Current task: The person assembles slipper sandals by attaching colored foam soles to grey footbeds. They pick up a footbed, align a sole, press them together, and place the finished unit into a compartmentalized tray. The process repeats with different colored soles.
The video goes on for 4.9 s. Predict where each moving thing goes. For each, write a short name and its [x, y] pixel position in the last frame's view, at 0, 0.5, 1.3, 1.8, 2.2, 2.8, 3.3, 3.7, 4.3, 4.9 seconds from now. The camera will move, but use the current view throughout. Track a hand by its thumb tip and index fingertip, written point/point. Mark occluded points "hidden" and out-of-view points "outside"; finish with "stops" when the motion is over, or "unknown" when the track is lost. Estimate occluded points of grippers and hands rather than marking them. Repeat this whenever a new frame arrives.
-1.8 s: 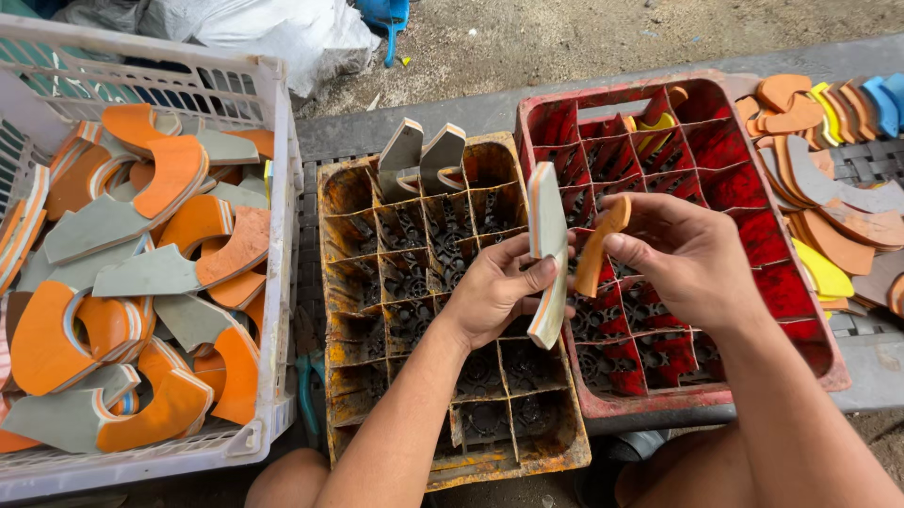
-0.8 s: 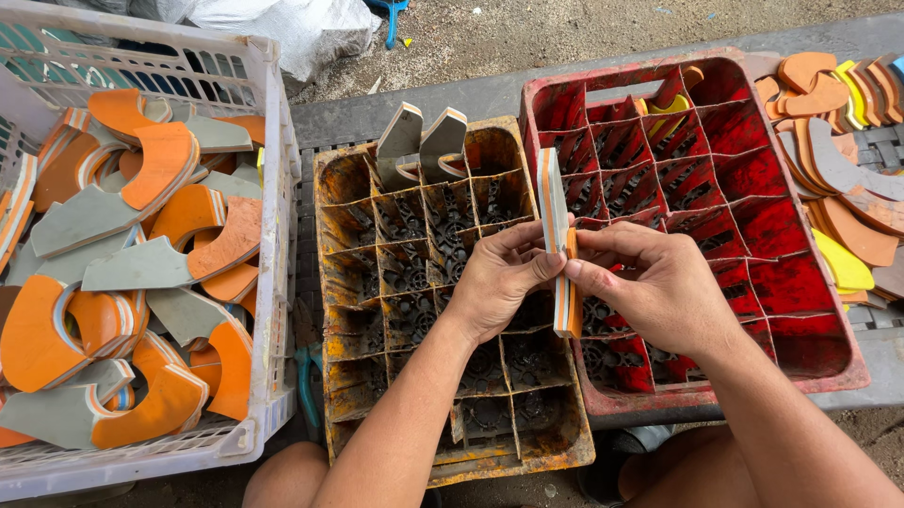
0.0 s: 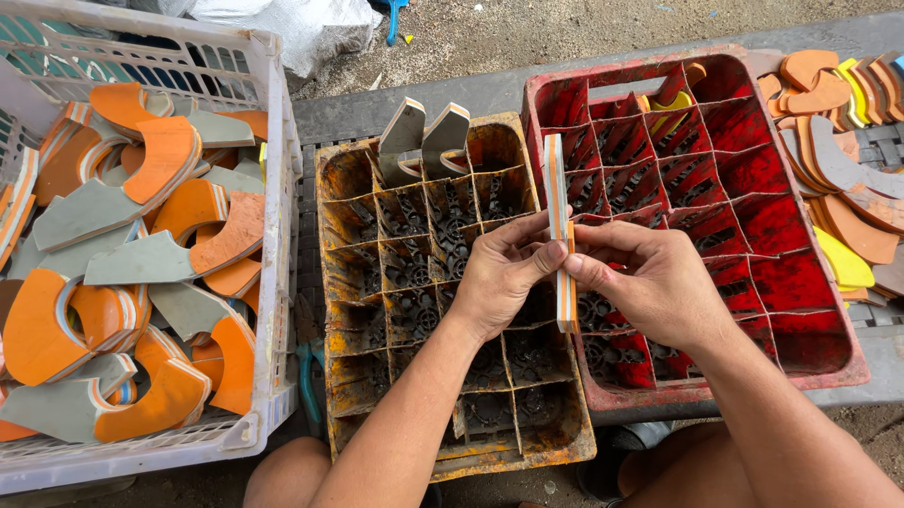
grey layered foam footbed: [559, 231] [619, 196] [600, 238] [610, 202] [612, 211] [618, 202] [620, 190] [642, 188] [657, 220] [609, 207]
curved orange foam sole piece: [572, 275] [605, 263] [604, 290] [611, 263] [600, 271] [607, 260] [605, 248] [600, 253] hidden hidden
left hand: [559, 248]/[565, 215] [591, 263]/[586, 233] [595, 295]/[602, 264] [594, 277]/[606, 265] [582, 286]/[601, 271] [615, 327]/[589, 259] [618, 301]/[578, 251] [597, 280]/[569, 284] [588, 255]/[592, 259] [582, 264]/[590, 243]
right hand: [568, 261]/[566, 232] [610, 232]/[611, 205] [619, 246]/[601, 227] [636, 216]/[634, 212] [630, 244]/[648, 237] [633, 234]/[658, 227] [634, 223]/[659, 189] [614, 221]/[616, 183] [614, 247]/[596, 205] [574, 241]/[559, 215]

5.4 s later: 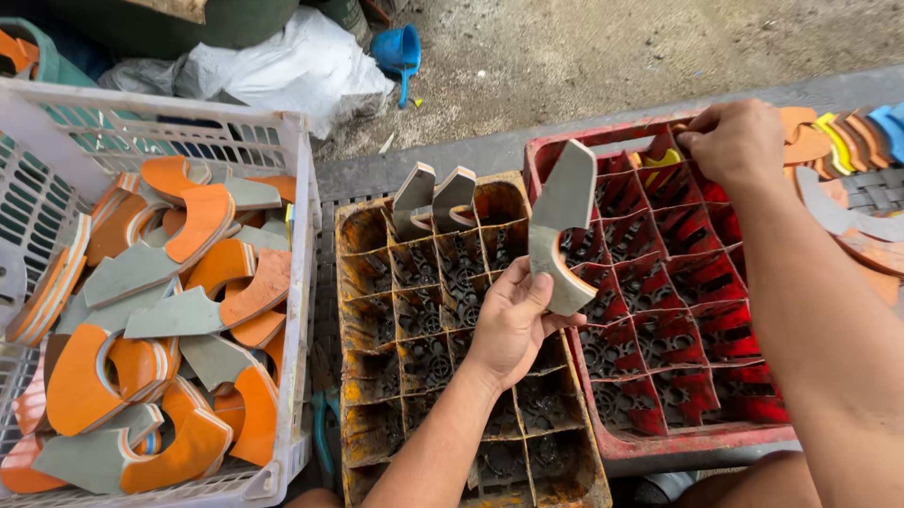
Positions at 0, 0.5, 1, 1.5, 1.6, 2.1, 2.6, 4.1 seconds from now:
grey layered foam footbed: [557, 226] [574, 242] [627, 266] [656, 264] [649, 270] [649, 255] [627, 258] [616, 267]
curved orange foam sole piece: [568, 271] [584, 304] [601, 340] [632, 338] [623, 337] [635, 334] [627, 339] [623, 343]
curved orange foam sole piece: [681, 135] [701, 219] [585, 313] [565, 289] [560, 285] [609, 309] [605, 308] [601, 317]
left hand: [544, 273]/[554, 252] [568, 293]/[587, 303] [584, 309]/[612, 314] [582, 302]/[558, 284] [583, 296]/[553, 282] [612, 314]/[597, 294] [609, 310]/[602, 295] [603, 308]/[604, 301]
right hand: [683, 138]/[695, 129] [741, 179]/[757, 160] [629, 316]/[614, 282] [626, 291]/[619, 268] [621, 296]/[616, 273] [625, 286]/[619, 266] [616, 287]/[610, 272] [613, 292]/[609, 282]

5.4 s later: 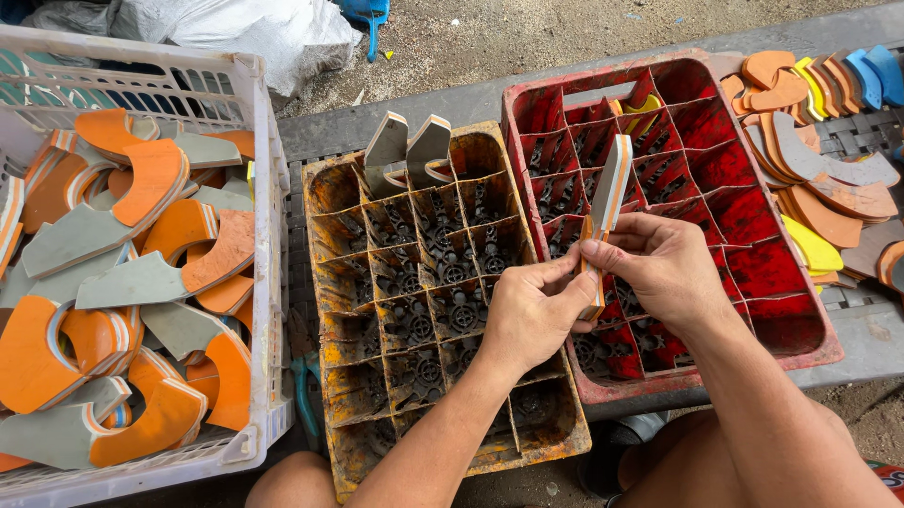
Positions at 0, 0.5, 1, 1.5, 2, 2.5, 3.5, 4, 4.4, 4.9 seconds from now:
grey layered foam footbed: [605, 219] [657, 214] [663, 212] [634, 204] [600, 224] [588, 260] [598, 218] [597, 220] [597, 220] [628, 313]
curved orange foam sole piece: [602, 289] [608, 289] [616, 289] [624, 289] [604, 303] [583, 317] [581, 254] hidden hidden hidden
curved orange foam sole piece: [586, 261] [609, 265] [609, 267] [600, 263] [581, 266] [567, 296] [553, 254] [567, 267] [566, 265] [617, 327]
left hand: [595, 273]/[591, 246] [605, 285]/[605, 271] [600, 286]/[609, 266] [586, 267]/[617, 280] [603, 284]/[616, 283] [545, 243]/[596, 295] [542, 268]/[541, 271] [572, 284]/[570, 257] [559, 268]/[561, 277] [605, 296]/[613, 352]
right hand: [591, 248]/[593, 234] [627, 260]/[603, 215] [645, 263]/[603, 213] [616, 232]/[605, 216] [587, 246]/[584, 229] [631, 301]/[580, 248] [572, 268]/[562, 242] [586, 270]/[559, 240] [583, 265]/[552, 244] [685, 287]/[635, 299]

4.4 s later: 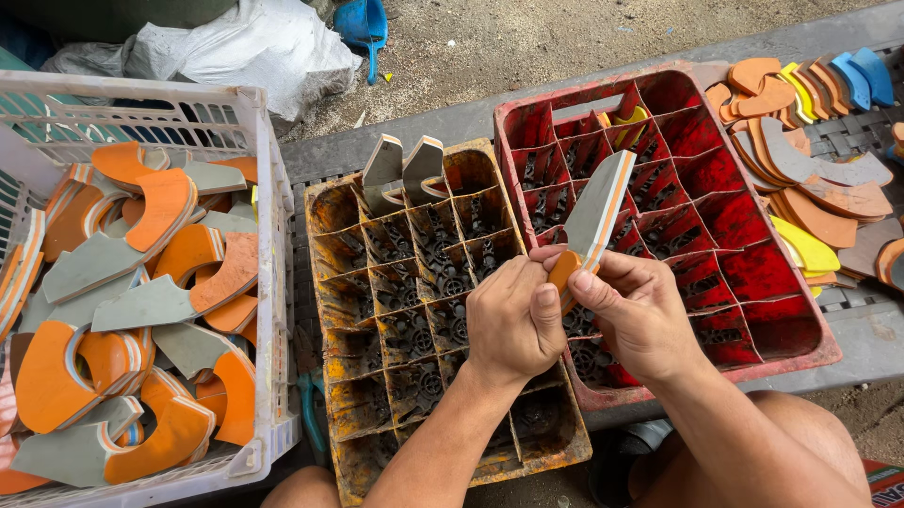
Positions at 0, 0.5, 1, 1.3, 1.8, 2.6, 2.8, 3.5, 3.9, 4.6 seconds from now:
grey layered foam footbed: [590, 230] [623, 320] [596, 239] [88, 312] [73, 446] stops
curved orange foam sole piece: [562, 275] [614, 335] [580, 276] [140, 301] [139, 405] stops
grey layered foam footbed: [422, 169] [422, 169] [422, 169] [422, 169] [433, 161] [603, 278] [577, 253] [560, 239] [561, 233] [533, 229]
curved yellow foam sole piece: hidden hidden hidden hidden hidden hidden hidden [628, 131] [627, 117] [678, 119]
left hand: [548, 279]/[554, 287] [597, 304]/[609, 359] [563, 261]/[585, 298] [243, 264]/[299, 192] [446, 183]/[410, 158] [607, 282]/[580, 202] [592, 293]/[591, 250] [564, 263]/[575, 252] [565, 261]/[578, 251] [545, 245]/[571, 238]
right hand: [574, 275]/[545, 255] [663, 294]/[624, 307] [713, 218]/[658, 209] [764, 160]/[731, 178] [676, 193]/[681, 198] [584, 288]/[574, 235] [578, 264]/[572, 228] [623, 134]/[605, 116] [624, 109]/[624, 107] [679, 102]/[668, 83]

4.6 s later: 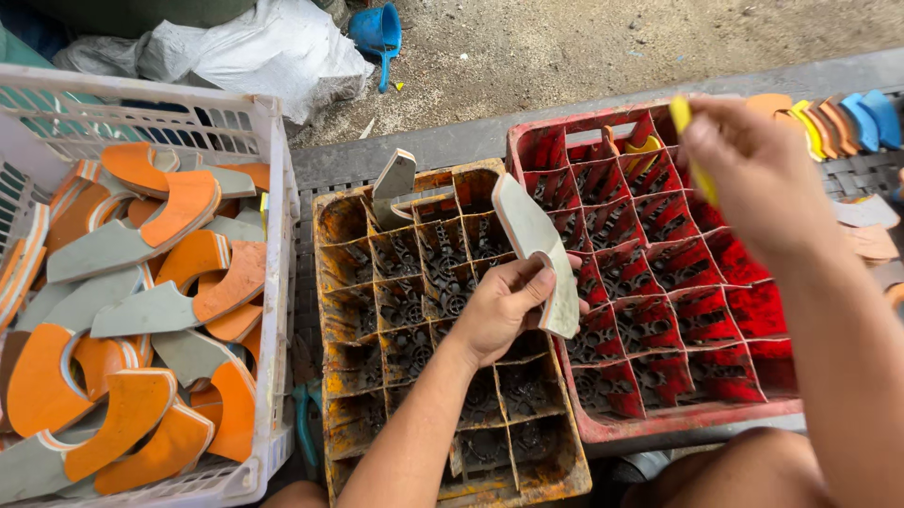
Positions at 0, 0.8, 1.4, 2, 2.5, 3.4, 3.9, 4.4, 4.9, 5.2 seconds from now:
grey layered foam footbed: [541, 251] [547, 265] [661, 250] [683, 245] [673, 245] [660, 240] [646, 242] [639, 244] [637, 245] [670, 243]
curved yellow foam sole piece: [692, 148] [569, 247] [602, 274] [608, 285] [611, 283] [617, 288] [611, 293] [607, 294] [604, 293] [615, 289]
left hand: [553, 269]/[578, 262] [562, 284]/[572, 273] [607, 310]/[593, 284] [624, 308]/[601, 291] [626, 306]/[613, 285] [625, 309]/[619, 287] [618, 308]/[610, 293] [613, 308]/[608, 289] [610, 305]/[609, 290] [627, 320]/[609, 282]
right hand: [695, 132]/[683, 112] [601, 277]/[582, 265] [610, 284]/[602, 254] [630, 277]/[625, 245] [625, 276]/[623, 253] [623, 280]/[617, 259] [619, 280]/[610, 269] [612, 286]/[605, 271] [608, 286]/[601, 277] [627, 281]/[621, 256]

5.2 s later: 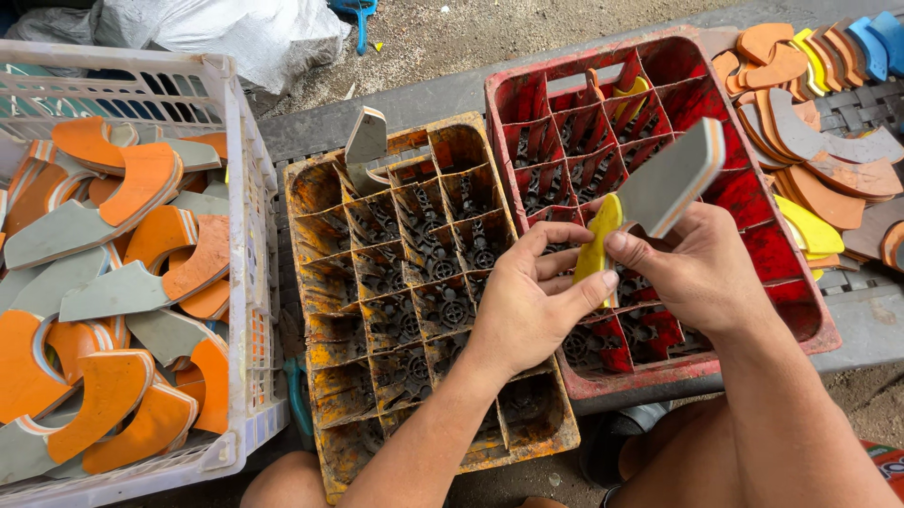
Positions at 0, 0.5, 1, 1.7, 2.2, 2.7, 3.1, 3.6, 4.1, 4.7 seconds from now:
grey layered foam footbed: [653, 195] [669, 208] [692, 196] [635, 188] [627, 202] [614, 202] [610, 201] [604, 204] [601, 205] [597, 210]
curved yellow foam sole piece: [597, 247] [597, 248] [622, 258] [616, 246] [632, 264] [623, 259] [621, 258] [618, 253] [576, 259] [577, 267]
left hand: [609, 278]/[591, 240] [617, 283]/[596, 237] [628, 294]/[635, 272] [615, 281]/[593, 227] [619, 317]/[603, 259] [626, 319]/[609, 264] [628, 317]/[609, 255] [620, 316]/[605, 255] [617, 287]/[582, 265] [605, 277]/[579, 290]
right hand: [609, 238]/[603, 212] [610, 243]/[613, 209] [667, 247]/[623, 199] [626, 213]/[596, 214] [626, 255]/[598, 240] [621, 236]/[588, 238] [621, 228]/[585, 233] [606, 235]/[576, 234] [628, 225]/[614, 211] [606, 221]/[592, 214]

